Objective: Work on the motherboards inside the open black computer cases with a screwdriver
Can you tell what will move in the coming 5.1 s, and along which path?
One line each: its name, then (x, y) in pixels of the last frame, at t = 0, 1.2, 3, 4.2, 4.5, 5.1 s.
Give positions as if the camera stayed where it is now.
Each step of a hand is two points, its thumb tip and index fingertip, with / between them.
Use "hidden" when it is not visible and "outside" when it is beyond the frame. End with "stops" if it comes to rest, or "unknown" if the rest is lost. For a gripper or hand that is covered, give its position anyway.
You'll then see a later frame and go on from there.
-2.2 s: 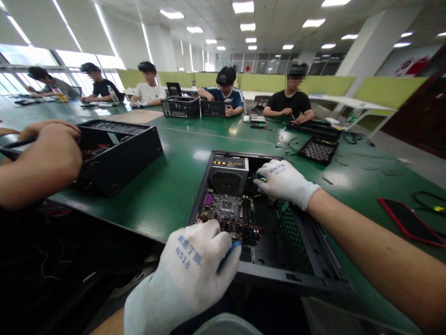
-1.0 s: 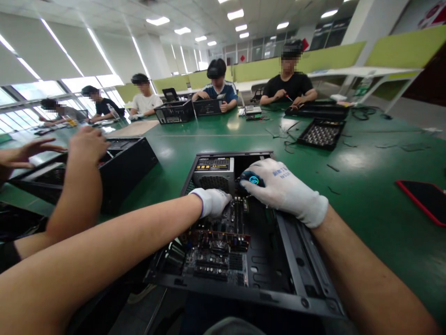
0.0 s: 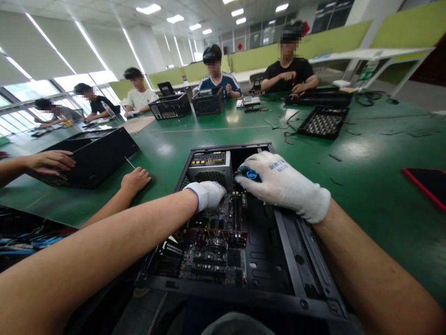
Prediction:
black computer case with red graphics card: (236, 228) (236, 228) (137, 195) (87, 177) stops
black computer case with green motherboard: (208, 101) (208, 101) (208, 101) (210, 126) (210, 127) (211, 150)
black cooler fan with blue logo: (249, 175) (249, 175) (151, 164) hidden hidden hidden
small metal screwdriver: hidden hidden (190, 248) hidden hidden (189, 234)
left hand: (216, 209)/(223, 200) (215, 213)/(222, 202) (192, 242)/(200, 235) unknown
right hand: (237, 179)/(241, 173) (238, 178)/(241, 172) (158, 174)/(160, 166) (209, 128)/(211, 121) (211, 127)/(213, 120) (203, 155)/(216, 150)

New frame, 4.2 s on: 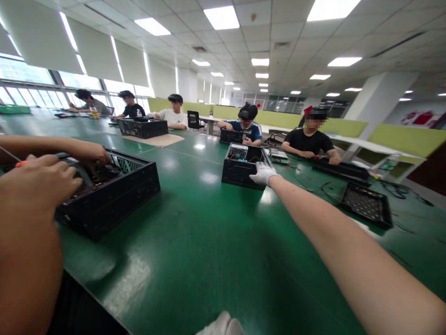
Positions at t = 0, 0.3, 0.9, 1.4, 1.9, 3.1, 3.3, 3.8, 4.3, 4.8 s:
black computer case with green motherboard: (244, 167) (244, 168) (263, 205) (342, 326) outside outside stops
turquoise cooler fan: hidden hidden (262, 194) (262, 194) (262, 194) (324, 265) (316, 264) (331, 272) (327, 273) (328, 276)
right hand: (252, 173)/(255, 167) (253, 172)/(256, 166) (265, 214)/(274, 209) outside unknown

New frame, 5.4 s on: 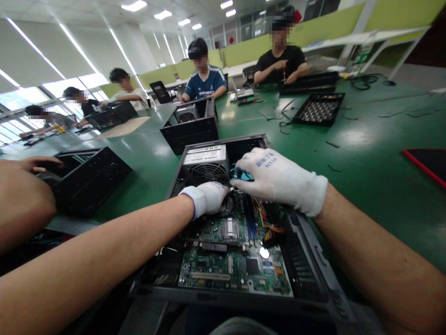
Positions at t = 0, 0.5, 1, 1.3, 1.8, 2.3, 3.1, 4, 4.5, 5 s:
black computer case with green motherboard: (233, 228) (233, 228) (233, 228) (233, 228) (233, 228) (233, 228) (223, 227) (139, 205) (76, 183) (76, 183)
turquoise cooler fan: (242, 175) (243, 174) (242, 174) (242, 174) (242, 177) (243, 177) (50, 166) stops
small metal screwdriver: hidden hidden hidden hidden hidden hidden (234, 199) (192, 222) (175, 232) (178, 231)
left hand: (223, 208)/(229, 196) (223, 207)/(228, 196) (225, 208)/(228, 196) (226, 208)/(229, 197) (224, 212)/(229, 197) (226, 215)/(230, 199) (240, 214)/(235, 205) (147, 265)/(157, 258) (175, 225)/(177, 225) (178, 223)/(179, 228)

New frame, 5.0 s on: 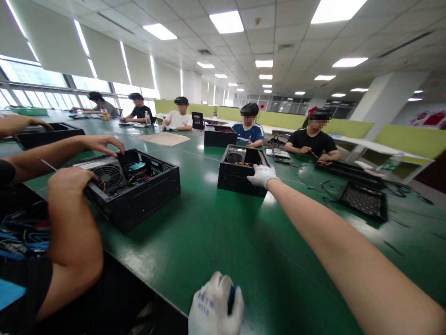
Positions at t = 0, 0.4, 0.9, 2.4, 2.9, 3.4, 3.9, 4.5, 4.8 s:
black computer case with dark motherboard: (244, 170) (247, 178) (286, 245) outside stops
dark blue cooler fan: hidden hidden hidden (322, 315) (324, 313) (317, 305) (356, 301) (344, 263) (374, 278)
small metal screwdriver: (231, 298) (231, 294) (236, 320) outside outside outside outside outside outside
left hand: (232, 284)/(231, 293) (233, 284)/(231, 294) (246, 307)/(241, 314) outside outside outside outside outside outside
right hand: (250, 175)/(253, 169) (249, 184)/(257, 180) (304, 285)/(315, 279) (303, 310)/(293, 282) outside/(347, 334) (301, 297)/(301, 296) (332, 303)/(329, 295) (316, 260)/(323, 253) (326, 257)/(331, 252)

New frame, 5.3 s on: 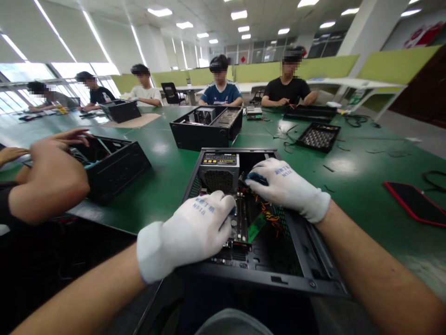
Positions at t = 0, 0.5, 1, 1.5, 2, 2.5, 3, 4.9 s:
small metal screwdriver: (232, 213) hidden hidden hidden hidden hidden hidden (247, 211)
left hand: (227, 216)/(230, 212) (220, 212)/(231, 199) (222, 208)/(227, 198) (222, 207)/(226, 199) (222, 208)/(226, 199) (222, 208)/(226, 199) (223, 208)/(226, 199) (251, 218)/(247, 214)

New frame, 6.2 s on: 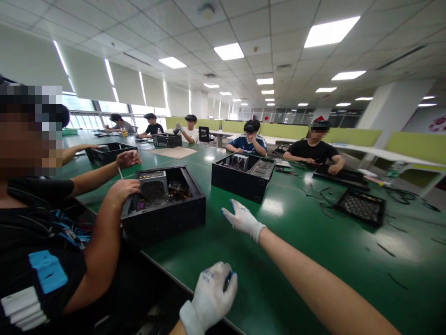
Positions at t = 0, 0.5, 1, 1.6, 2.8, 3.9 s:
large black computer case with drive bays: (243, 177) (241, 176) (243, 177) (260, 198) (324, 278) (351, 309)
small metal screwdriver: (228, 279) (228, 281) (229, 281) (225, 278) (274, 294) outside
left hand: (233, 275)/(233, 279) (230, 273)/(230, 276) (229, 271)/(228, 275) (229, 269)/(228, 273) (282, 284)/(272, 298) (296, 325)/outside
right hand: (223, 212)/(229, 200) (244, 182)/(246, 174) (245, 179)/(247, 174) (267, 205)/(274, 201) outside (328, 285)/(327, 269)

